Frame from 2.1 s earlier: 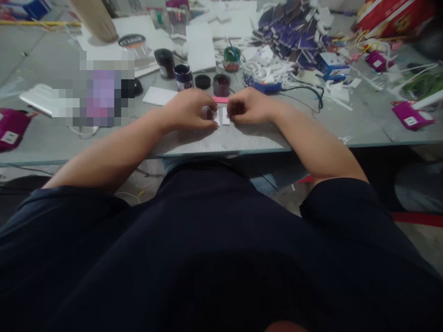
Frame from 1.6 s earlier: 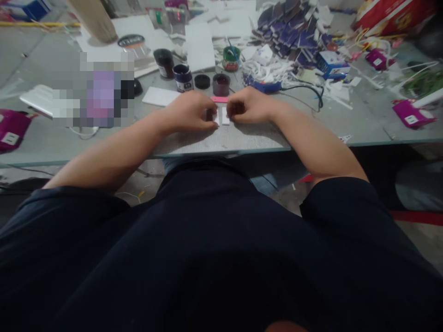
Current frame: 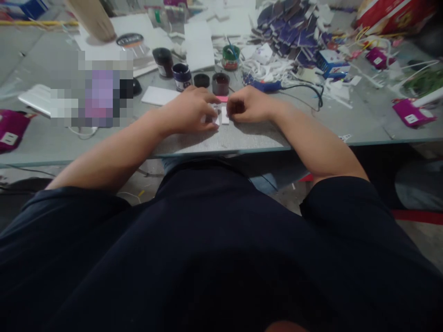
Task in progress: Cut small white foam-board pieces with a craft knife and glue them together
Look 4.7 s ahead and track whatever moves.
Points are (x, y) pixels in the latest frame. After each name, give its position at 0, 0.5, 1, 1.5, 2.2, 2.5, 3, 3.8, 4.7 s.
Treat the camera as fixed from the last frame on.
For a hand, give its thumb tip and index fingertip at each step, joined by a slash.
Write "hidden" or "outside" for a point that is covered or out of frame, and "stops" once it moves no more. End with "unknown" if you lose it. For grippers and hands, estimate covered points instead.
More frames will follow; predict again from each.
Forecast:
left hand: (216, 127)/(215, 124) (214, 130)/(216, 127) (213, 129)/(221, 125) (214, 128)/(215, 127) (212, 135)/(217, 124) (214, 131)/(216, 123) (217, 121)/(216, 120) (217, 123)/(218, 120) (217, 131)/(218, 126)
right hand: (225, 125)/(230, 116) (227, 126)/(230, 117) (228, 126)/(230, 117) (221, 120)/(227, 117) (218, 121)/(213, 114) (214, 120)/(211, 115) (218, 121)/(216, 116) (216, 121)/(213, 115) (224, 120)/(234, 116)

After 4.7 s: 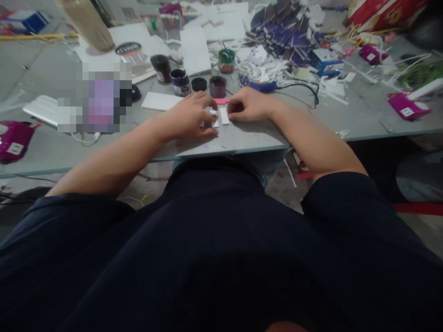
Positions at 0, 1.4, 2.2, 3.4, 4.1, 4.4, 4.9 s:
right hand: (223, 122)/(233, 117) (227, 123)/(233, 119) (225, 124)/(233, 118) (219, 121)/(216, 125) stops

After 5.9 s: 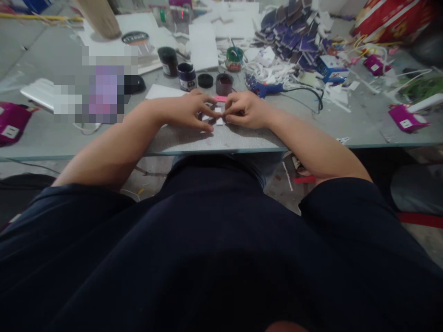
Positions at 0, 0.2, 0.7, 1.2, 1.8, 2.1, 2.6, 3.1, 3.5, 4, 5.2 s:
left hand: (215, 132)/(220, 121) (216, 131)/(221, 119) (212, 133)/(223, 117) (213, 136)/(222, 118) (218, 134)/(222, 114) (220, 129)/(223, 106) (223, 124)/(226, 97) (220, 125)/(223, 101) (217, 126)/(219, 105) (218, 125)/(219, 106) unknown
right hand: (221, 119)/(221, 122) (220, 120)/(221, 123) (219, 121)/(220, 122) (220, 124)/(218, 123) (219, 125)/(215, 124) (219, 124)/(216, 123) (219, 125)/(211, 114) (218, 125)/(212, 118) (222, 121)/(216, 115) (221, 122)/(217, 117) (219, 123)/(216, 120)

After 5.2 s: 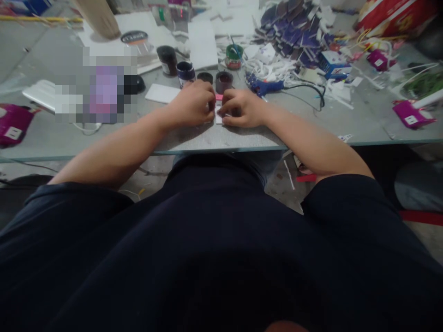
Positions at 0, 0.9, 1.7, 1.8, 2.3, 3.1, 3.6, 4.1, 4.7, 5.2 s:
small white foam-board strip: (219, 114) (220, 115) (219, 115) (219, 115) (220, 115) (228, 112) (229, 112) (233, 111) stops
small white foam-board strip: hidden (210, 113) (208, 113) (209, 113) (213, 112) (220, 114) stops
right hand: (219, 122)/(216, 119) (218, 122)/(215, 118) (218, 125)/(213, 117) (217, 125)/(213, 118) (219, 123)/(214, 114) (231, 121)/(236, 118) (232, 120)/(238, 116) (236, 115)/(243, 112) (241, 115)/(246, 113) (235, 113)/(237, 105)

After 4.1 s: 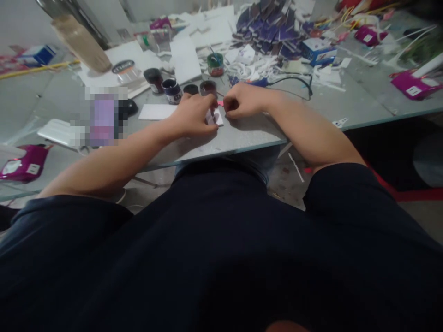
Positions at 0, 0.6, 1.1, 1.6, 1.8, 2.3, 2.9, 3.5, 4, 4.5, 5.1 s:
blue hot glue gun: (253, 82) (253, 82) (253, 82) (253, 82) (253, 82) (253, 82) (249, 91) (252, 45) (242, 66) (237, 73) (234, 77)
left hand: (218, 126)/(218, 108) (247, 150)/(234, 125) (257, 152)/(244, 125) (258, 151)/(249, 125) (258, 151)/(249, 123) stops
right hand: (225, 119)/(232, 115) (231, 118)/(235, 115) (224, 118)/(225, 109) (223, 127)/(214, 111) (224, 127)/(216, 111) (271, 82)/(268, 76) (259, 96)/(247, 83) (259, 56)/(261, 63) (234, 86)/(235, 67) (238, 88)/(238, 75) (234, 94)/(233, 82)

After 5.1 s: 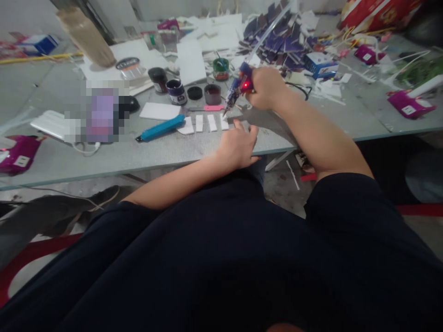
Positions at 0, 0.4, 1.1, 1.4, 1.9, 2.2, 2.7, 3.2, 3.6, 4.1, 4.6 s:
right hand: (238, 99)/(238, 87) (231, 100)/(235, 88) (237, 103)/(239, 92) (230, 101)/(236, 88) (248, 94)/(246, 84) (245, 96)/(244, 84) (240, 100)/(241, 87) (241, 100)/(242, 87) (239, 101)/(241, 87) (239, 101)/(240, 90) (242, 98)/(240, 86)

